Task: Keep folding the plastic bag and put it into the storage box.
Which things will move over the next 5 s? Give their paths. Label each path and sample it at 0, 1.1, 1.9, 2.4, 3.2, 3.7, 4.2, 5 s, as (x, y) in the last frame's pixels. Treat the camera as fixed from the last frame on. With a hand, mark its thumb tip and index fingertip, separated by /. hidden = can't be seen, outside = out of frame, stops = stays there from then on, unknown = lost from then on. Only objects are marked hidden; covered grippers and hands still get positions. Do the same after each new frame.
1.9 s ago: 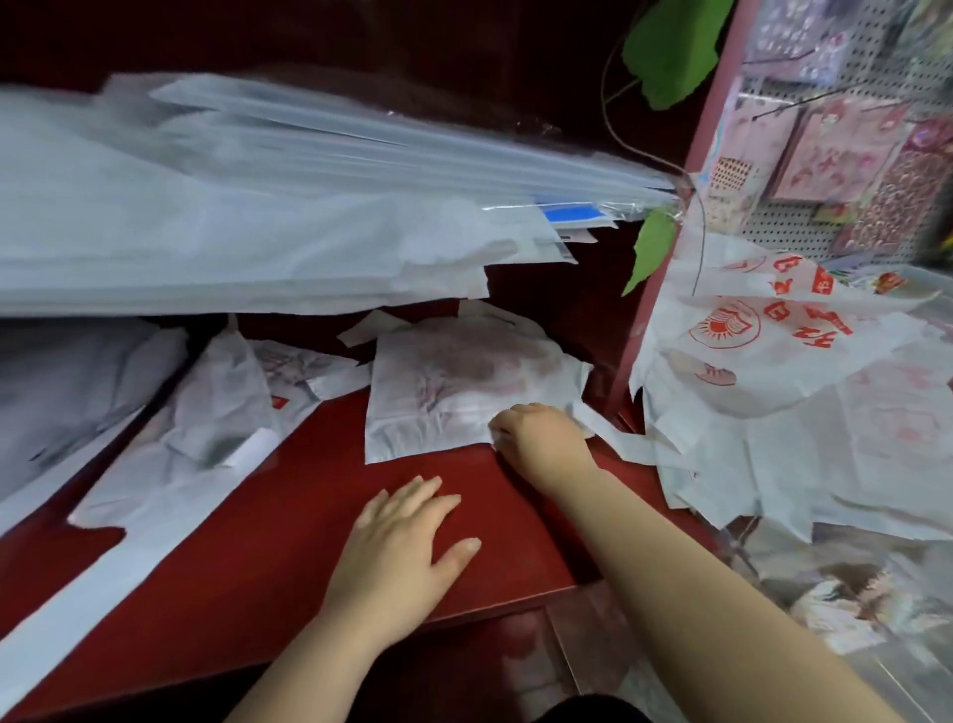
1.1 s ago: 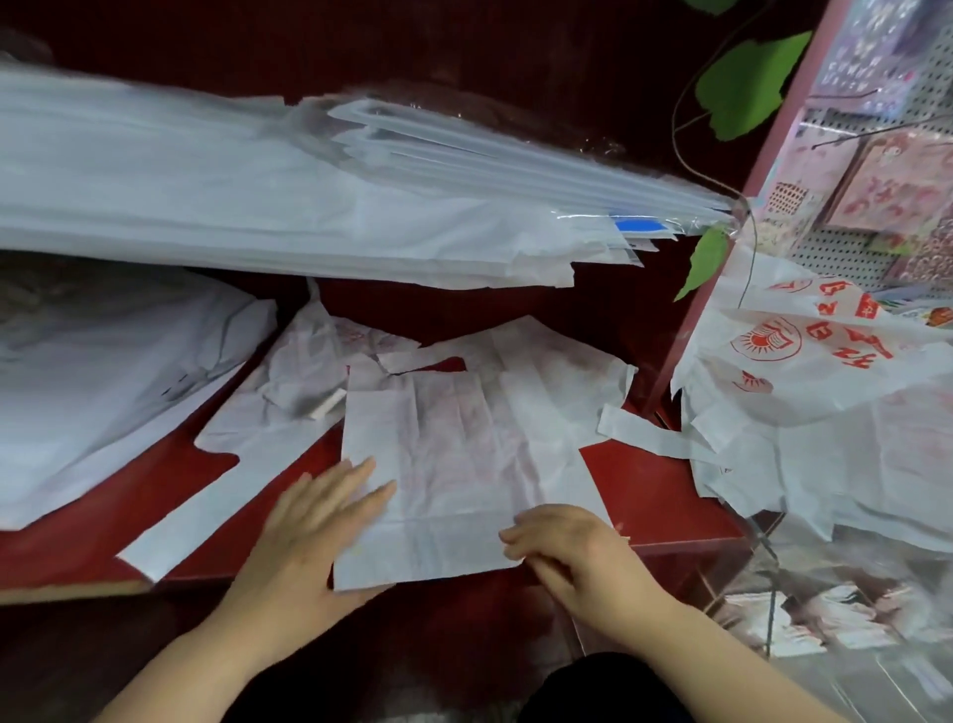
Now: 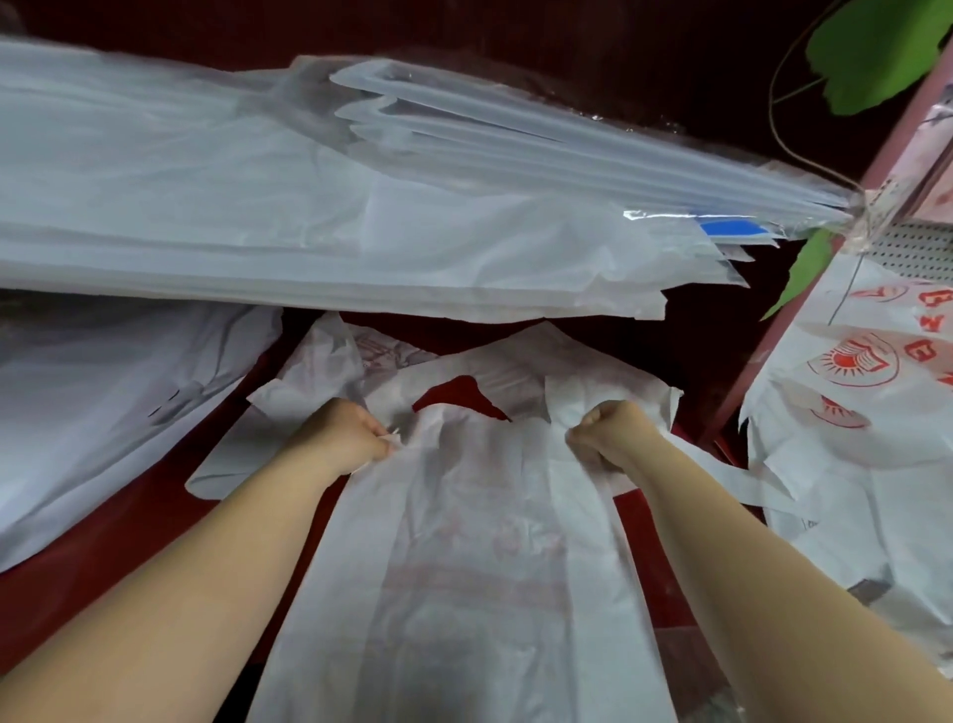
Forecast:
white plastic bag with red print: (476, 559) (475, 564) (501, 570) (516, 601) (477, 582) (450, 576) (450, 588) (434, 605)
left hand: (391, 445)/(384, 432) (363, 412)/(376, 428) (390, 466)/(400, 481) (341, 465)/(357, 527) (402, 443)/(413, 426) (366, 441)/(388, 406) (374, 492)/(385, 441) (306, 508)/(326, 489)
right hand: (579, 439)/(587, 437) (591, 472)/(583, 461) (611, 460)/(600, 438) (634, 497)/(613, 457) (603, 504)/(606, 457) (613, 479)/(616, 494) (592, 630)/(572, 565) (564, 581)/(568, 610)

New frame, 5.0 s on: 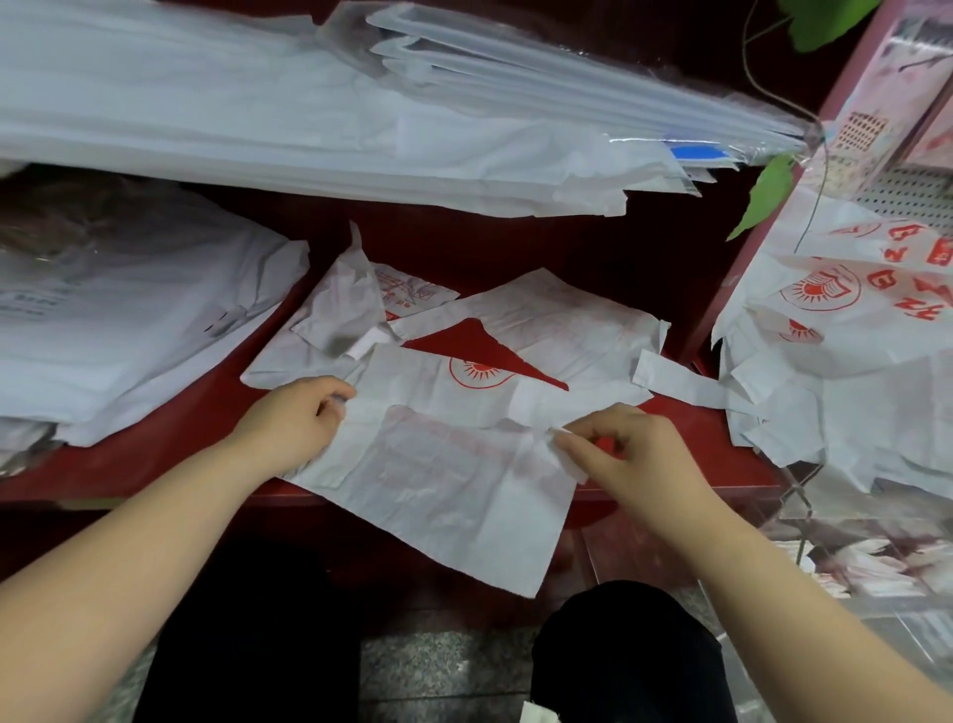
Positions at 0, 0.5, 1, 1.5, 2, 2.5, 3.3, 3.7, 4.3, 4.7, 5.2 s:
white plastic bag with red print: (447, 462) (454, 481) (480, 454) (487, 412) (479, 414) (495, 418) (496, 428) (487, 420) (519, 449) (515, 460) (513, 426)
left hand: (343, 395)/(357, 385) (436, 363)/(450, 335) (486, 392)/(475, 355) (568, 450)/(565, 400) (565, 496)/(552, 424) (548, 361)/(540, 321) (496, 359)/(470, 326) (435, 399)/(412, 357) (426, 511)/(432, 486) (363, 489)/(408, 478) (388, 433)/(400, 449)
right hand: (548, 436)/(550, 454) (548, 415)/(536, 413) (581, 400)/(586, 375) (575, 421)/(588, 392) (583, 462)/(580, 473) (578, 473)/(570, 490) (543, 379)/(552, 347) (545, 360)/(563, 344) (623, 506)/(607, 454) (646, 512)/(635, 441) (631, 451)/(636, 474)

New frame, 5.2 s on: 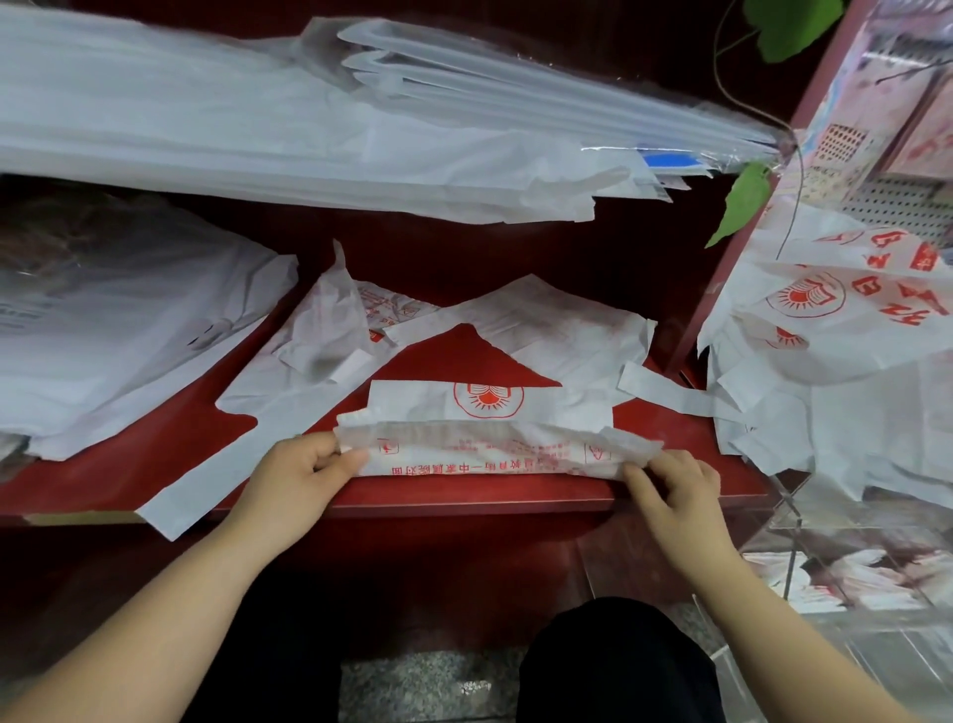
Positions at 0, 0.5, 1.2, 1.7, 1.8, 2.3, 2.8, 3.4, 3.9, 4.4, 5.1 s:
white plastic bag with red print: (494, 435) (493, 434) (496, 429) (495, 439) (498, 441) (501, 440) (496, 441) (436, 458) (457, 442) (454, 423) (449, 424)
left hand: (367, 444)/(378, 459) (367, 403)/(362, 442) (401, 399)/(369, 352) (435, 390)/(441, 343) (446, 400)/(455, 361) (448, 405)/(454, 368) (444, 413)/(440, 382) (327, 562)/(381, 486) (399, 547)/(423, 509) (431, 459)/(417, 457) (416, 470)/(426, 425)
right hand: (615, 459)/(620, 483) (617, 420)/(619, 459) (620, 424)/(622, 454) (623, 423)/(626, 446) (617, 426)/(631, 433) (467, 416)/(479, 386) (574, 445)/(576, 439) (493, 415)/(487, 385) (492, 533)/(476, 492) (500, 459)/(504, 487) (490, 443)/(496, 419)

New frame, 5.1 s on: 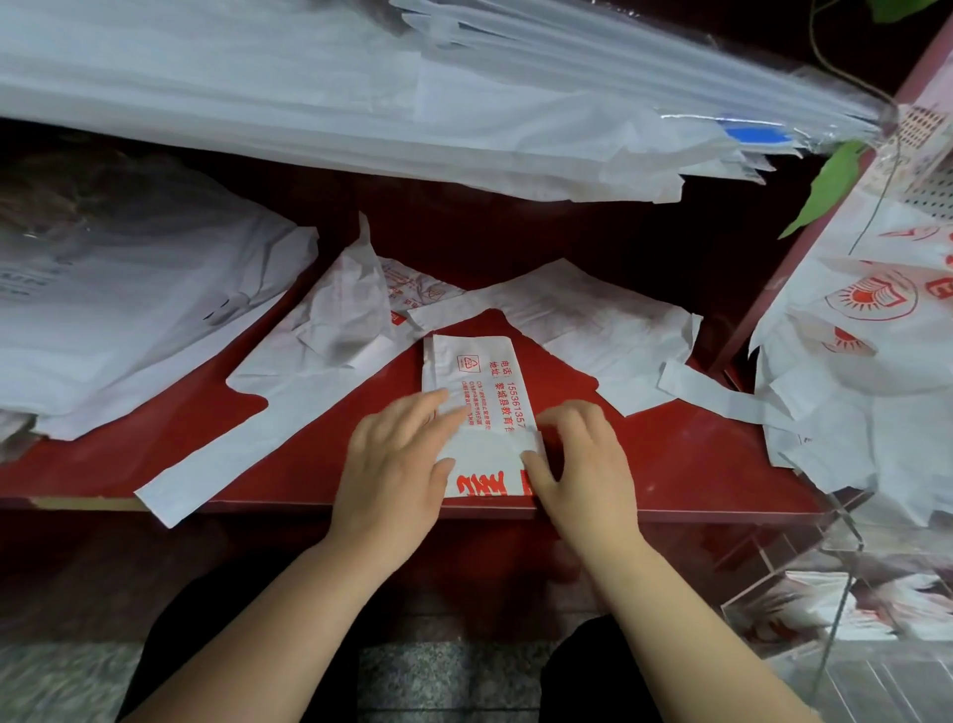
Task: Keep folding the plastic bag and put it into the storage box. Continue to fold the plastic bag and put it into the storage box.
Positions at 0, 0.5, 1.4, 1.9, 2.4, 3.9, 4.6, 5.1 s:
white plastic bag with red print: (481, 420) (485, 449) (489, 423) (474, 454) (466, 445) (710, 528) (826, 456) (841, 434)
pile of white plastic bags: (864, 358) (864, 358) (864, 358) (864, 358) (864, 358) (864, 358) (864, 358) (886, 355)
left hand: (443, 467)/(457, 420) (430, 527)/(451, 488) (459, 419)/(431, 357) (479, 555)/(480, 451) (424, 431)/(397, 369) (680, 523)/(715, 516) (808, 443)/(808, 446) (823, 420)/(832, 407)
right hand: (525, 443)/(532, 418) (534, 551)/(528, 480) (527, 436)/(554, 460) (495, 543)/(503, 473) (509, 439)/(514, 448) (724, 564)/(756, 573) (928, 480)/(870, 432) (898, 451)/(877, 422)

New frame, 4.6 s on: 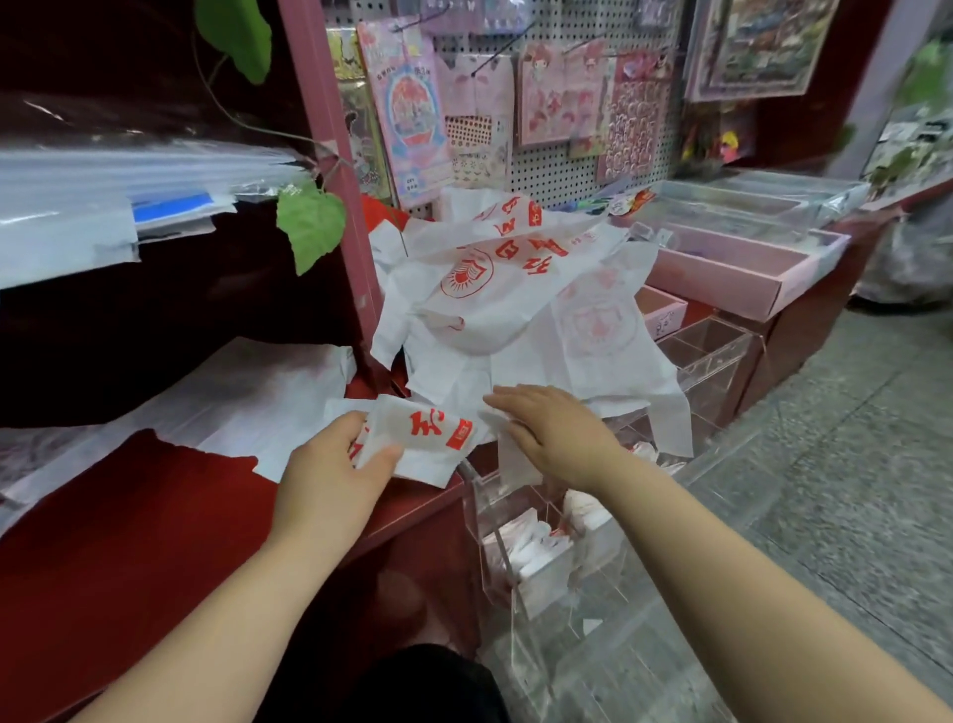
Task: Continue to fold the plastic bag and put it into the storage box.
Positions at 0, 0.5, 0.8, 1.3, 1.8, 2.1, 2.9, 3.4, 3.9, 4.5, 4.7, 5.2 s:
white plastic bag with red print: (417, 438) (422, 413) (417, 413) (494, 413) (494, 437) (517, 469) (485, 453) stops
white plastic bag with red print: (246, 400) (246, 400) (246, 400) (246, 400) (246, 400) (246, 400) (246, 400) (247, 392) (227, 464) (206, 517) (207, 515) (172, 501)
left hand: (393, 437)/(389, 441) (399, 409)/(399, 396) (396, 409)/(392, 401) (468, 405)/(474, 410) (473, 396)/(464, 406) (526, 443)/(509, 431) (251, 563)/(276, 559) (15, 663)/(92, 537) outside/(69, 534) (109, 668)/(136, 604) (126, 676)/(160, 669) (38, 699)/(73, 700)
right hand: (500, 415)/(476, 389) (514, 390)/(497, 373) (502, 349)/(498, 350) (548, 414)/(534, 404) (566, 405)/(548, 392) (563, 406)/(551, 395) (505, 418)/(484, 407) (222, 442)/(243, 420) (169, 493)/(163, 515) (214, 543)/(239, 460) (235, 605)/(258, 502) (258, 481)/(252, 485)

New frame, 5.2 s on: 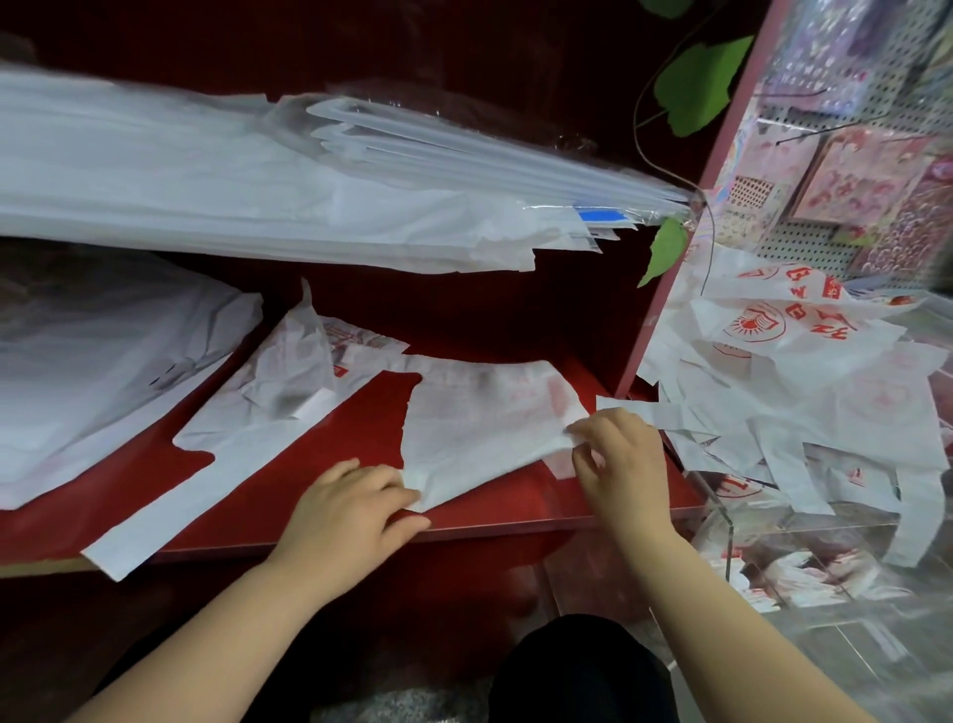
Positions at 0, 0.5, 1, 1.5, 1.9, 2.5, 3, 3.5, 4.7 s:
white plastic bag with red print: (484, 422) (504, 466) (464, 488) (457, 487) (472, 483) (479, 541) (490, 553) (474, 537) (473, 436)
left hand: (432, 517)/(416, 528) (444, 447)/(391, 408) (377, 434)/(319, 397) (357, 407)/(348, 430) (376, 465)/(387, 451) (344, 520)/(348, 494) (340, 484)/(387, 479) (345, 425)/(324, 374) (464, 453)/(469, 415)
right hand: (582, 436)/(567, 435) (516, 538)/(514, 517) (533, 426)/(561, 426) (533, 424)/(541, 419) (560, 424)/(557, 414) (626, 448)/(661, 482) (656, 522)/(611, 531) (636, 463)/(637, 450) (546, 389)/(571, 357)

